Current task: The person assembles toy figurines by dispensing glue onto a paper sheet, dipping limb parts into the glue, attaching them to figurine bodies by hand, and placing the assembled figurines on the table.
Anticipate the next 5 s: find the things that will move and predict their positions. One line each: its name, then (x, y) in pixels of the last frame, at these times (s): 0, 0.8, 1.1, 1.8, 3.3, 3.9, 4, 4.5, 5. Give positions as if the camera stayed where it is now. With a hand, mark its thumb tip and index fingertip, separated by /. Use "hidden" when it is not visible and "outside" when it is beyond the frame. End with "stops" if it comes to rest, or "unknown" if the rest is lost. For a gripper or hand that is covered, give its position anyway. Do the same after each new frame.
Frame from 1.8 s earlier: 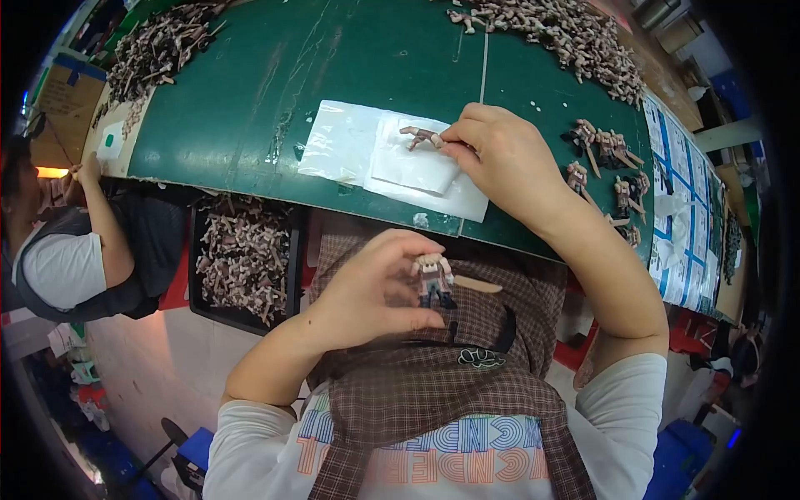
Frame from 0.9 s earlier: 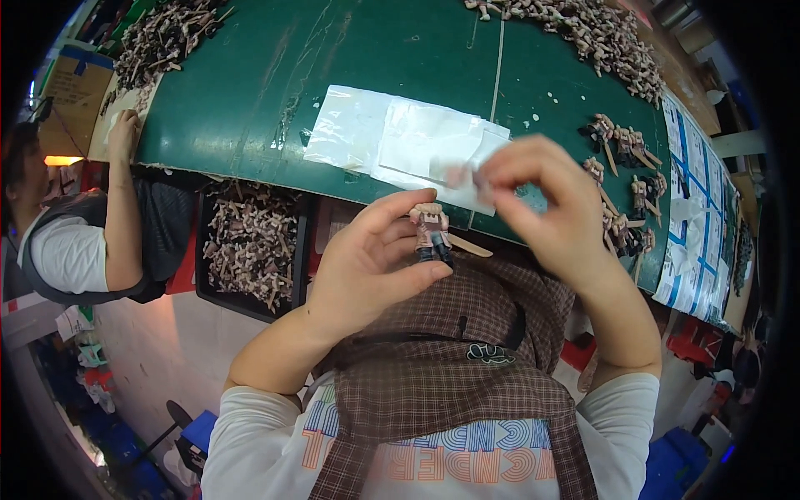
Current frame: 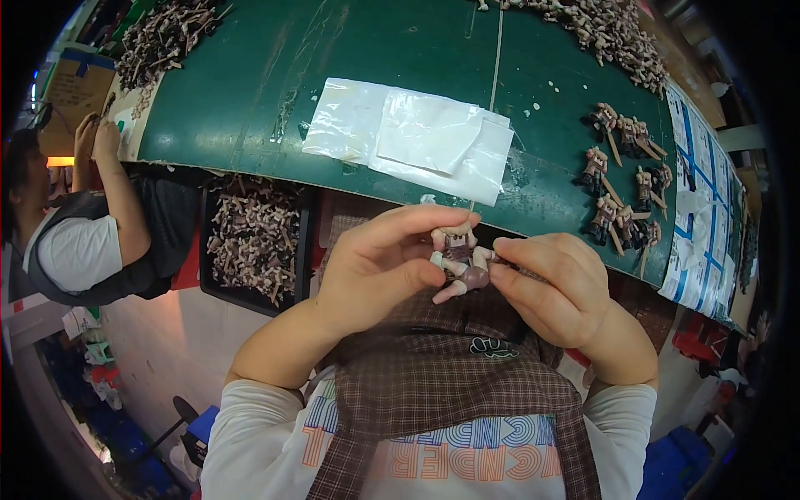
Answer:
brown and beige limb part: (470, 276) (448, 237) (453, 236) hidden hidden hidden hidden hidden hidden
toy figurine body with sword: (594, 167) (594, 167) (594, 167) (594, 167) (454, 258) (446, 251) (443, 250) (430, 237) (407, 215)
brown and beige limb part: hidden hidden hidden hidden (534, 74) (524, 54) (520, 56) (424, 116) (442, 99)
left hand: (433, 274)/(457, 201) (424, 230)/(445, 196) (431, 233)/(450, 203) (230, 230)/(221, 211) (448, 297)/(452, 224) (442, 292)/(448, 216) (434, 289)/(444, 214) (438, 279)/(432, 200) (419, 255)/(408, 177)
right hand: (505, 284)/(503, 265) (464, 262)/(468, 223) (471, 253)/(474, 227) (604, 54)/(601, 35) (543, 83)/(548, 62) (539, 75)/(539, 58) (536, 76)/(536, 60) (460, 127)/(461, 121) (473, 117)/(473, 107)

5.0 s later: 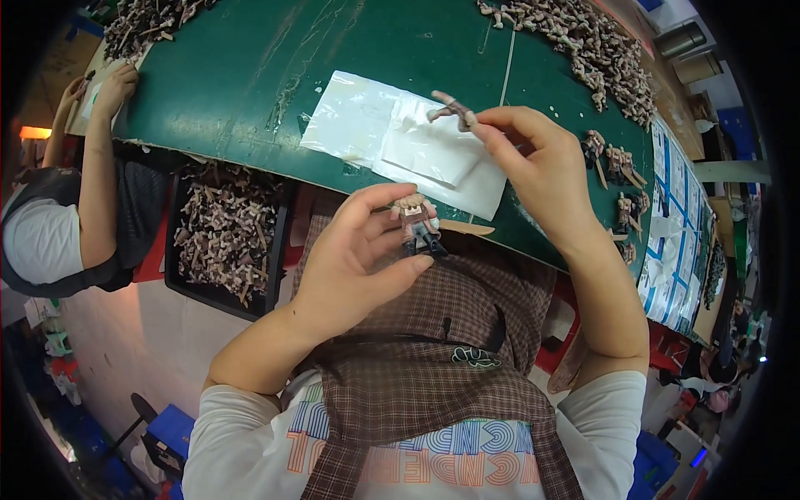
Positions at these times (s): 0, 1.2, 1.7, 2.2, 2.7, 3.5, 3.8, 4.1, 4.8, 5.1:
toy figurine body with sword: (416, 225) (459, 248) (442, 239) (448, 249) (334, 261) hidden hidden hidden hidden hidden
brown and beige limb part: (454, 110) (471, 271) (453, 256) (448, 249) (331, 265) hidden hidden hidden hidden hidden
toy figurine body with sword: (594, 145) (594, 145) (594, 145) (594, 145) (594, 145) (594, 145) (580, 175) (560, 214) (428, 283) (426, 261)
brown and beige limb part: hidden hidden hidden hidden hidden (599, 105) (623, 112) (551, 90) (429, 122) (432, 123)
left hand: (421, 265)/(412, 185) (449, 308)/(460, 205) (421, 239)/(436, 191) (426, 240)/(443, 208) (307, 261)/(322, 225) (566, 188)/(587, 162) (578, 157)/(593, 139) (538, 215)/(572, 185) (419, 319)/(443, 243) (424, 314)/(443, 226)
right hand: (483, 132)/(483, 123) (498, 278)/(500, 263) (486, 276)/(484, 255) (474, 277)/(473, 232) (495, 144)/(497, 114) (605, 91)/(592, 94) (624, 102)/(615, 124) (567, 112)/(554, 107) (461, 139)/(461, 135) (464, 143)/(465, 135)

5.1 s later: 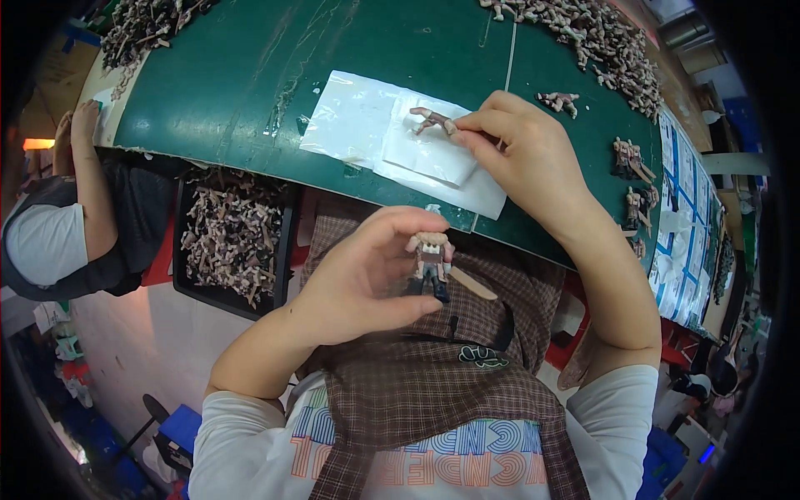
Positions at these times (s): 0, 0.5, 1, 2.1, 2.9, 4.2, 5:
toy figurine body with sword: (430, 262) (444, 240) (462, 249) (454, 245) (450, 249) hidden hidden
brown and beige limb part: (434, 120) (485, 195) (478, 275) (460, 271) (451, 247) hidden hidden
toy figurine body with sword: (598, 236) (598, 236) (598, 236) (598, 236) (598, 236) (598, 236) (561, 273)
left hand: (429, 316)/(446, 226) (453, 286)/(450, 196) (468, 307)/(470, 207) (433, 255)/(449, 200) (427, 238)/(443, 209) (369, 271)/(366, 261) (542, 296)/(562, 239)
right hand: (467, 140)/(469, 131) (516, 210)/(521, 196) (506, 281)/(509, 263) (497, 285)/(496, 260) (472, 274)/(472, 236) (586, 106)/(579, 85) (574, 127)/(579, 113)

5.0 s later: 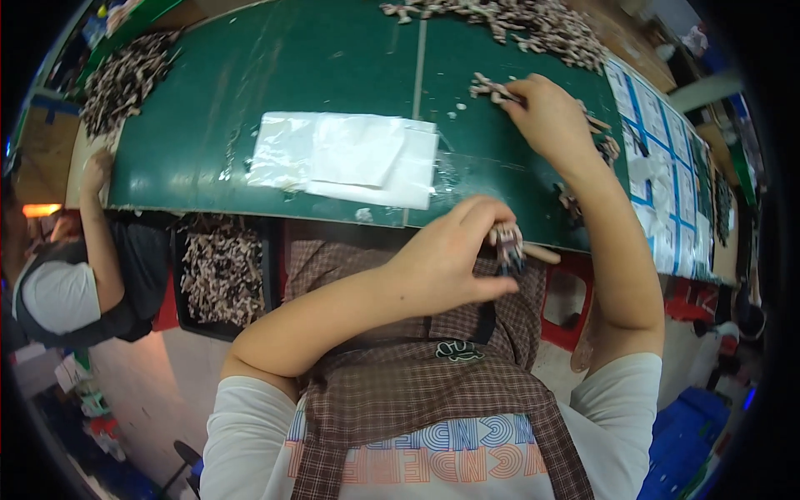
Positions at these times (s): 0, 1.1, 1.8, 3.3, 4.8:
toy figurine body with sword: (506, 247) (353, 246) (355, 224) (364, 227) hidden
brown and beige limb part: (494, 90) (358, 131) (381, 169) (373, 244) hidden
left hand: (500, 276)/(505, 214) (365, 286)/(370, 212) (368, 257)/(359, 189) (347, 233)/(363, 195) (217, 243)/(206, 229)
right hand: (504, 101)/(507, 87) (385, 144)/(388, 139) (411, 180)/(405, 165) (408, 251)/(387, 226) (630, 194)/(640, 185)

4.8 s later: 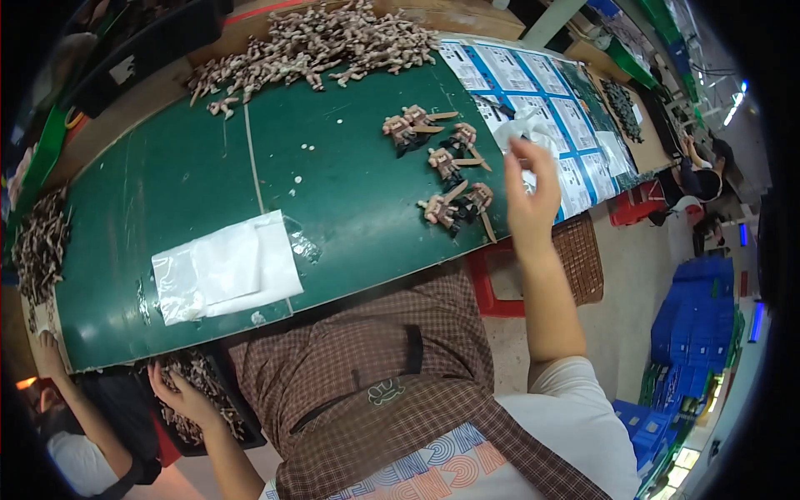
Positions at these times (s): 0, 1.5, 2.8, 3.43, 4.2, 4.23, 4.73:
toy figurine body with sword: (400, 132) (400, 132) (400, 132) (400, 132) (400, 132) (398, 136) (370, 196)
small translucent glue bottle: (510, 135) (277, 242) (277, 244) (350, 184) (435, 114) (437, 112) (471, 88)
left hand: (173, 371)/(159, 363) (283, 333)/(275, 322) (286, 335)/(275, 317) (271, 341)/(258, 319) (410, 211)/(406, 169) (419, 169)/(413, 119) (369, 219)/(352, 175)
right hand: (505, 164)/(512, 150) (283, 268)/(260, 227) (284, 269)/(271, 227) (336, 206)/(328, 169) (401, 66)/(402, 52) (394, 61)/(394, 47) (340, 118)/(342, 111)

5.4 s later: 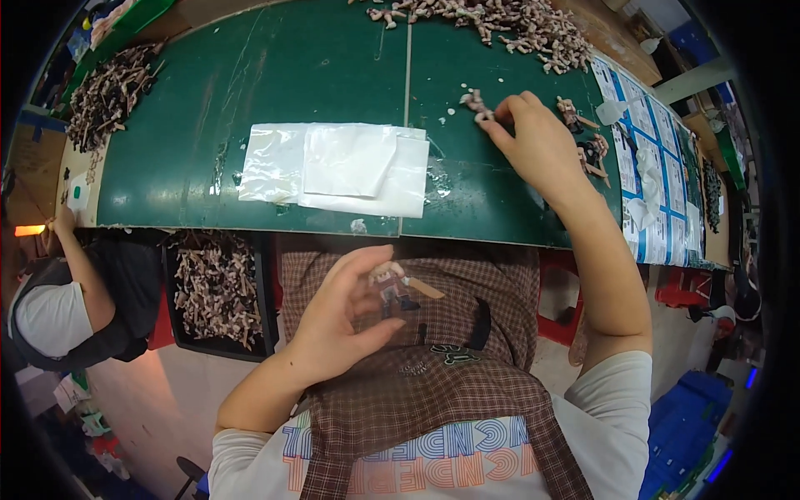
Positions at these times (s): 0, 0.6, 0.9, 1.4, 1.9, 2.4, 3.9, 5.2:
toy figurine body with sword: (392, 286) (362, 276) (348, 269) (351, 254) (375, 259) (377, 268) (371, 264) hidden
brown and beige limb part: (478, 106) (363, 139) (353, 146) (385, 218) (406, 281) (406, 291) (375, 262) hidden
toy figurine body with sword: (567, 203) (567, 203) (567, 203) (567, 203) (567, 203) (567, 203) (567, 203) (525, 210)
left hand: (396, 325)/(390, 255) (375, 318)/(363, 240) (358, 310)/(344, 229) (371, 301)/(349, 213) (396, 311)/(374, 215) (396, 333)/(376, 226) (354, 260)/(370, 230) (443, 297)/(454, 276)
right hand: (495, 124)/(509, 115) (390, 156)/(397, 147) (379, 161)/(385, 151) (409, 224)/(409, 209) (430, 282)/(427, 268) (438, 289)/(431, 272) (394, 280)/(382, 254) (525, 216)/(530, 187)

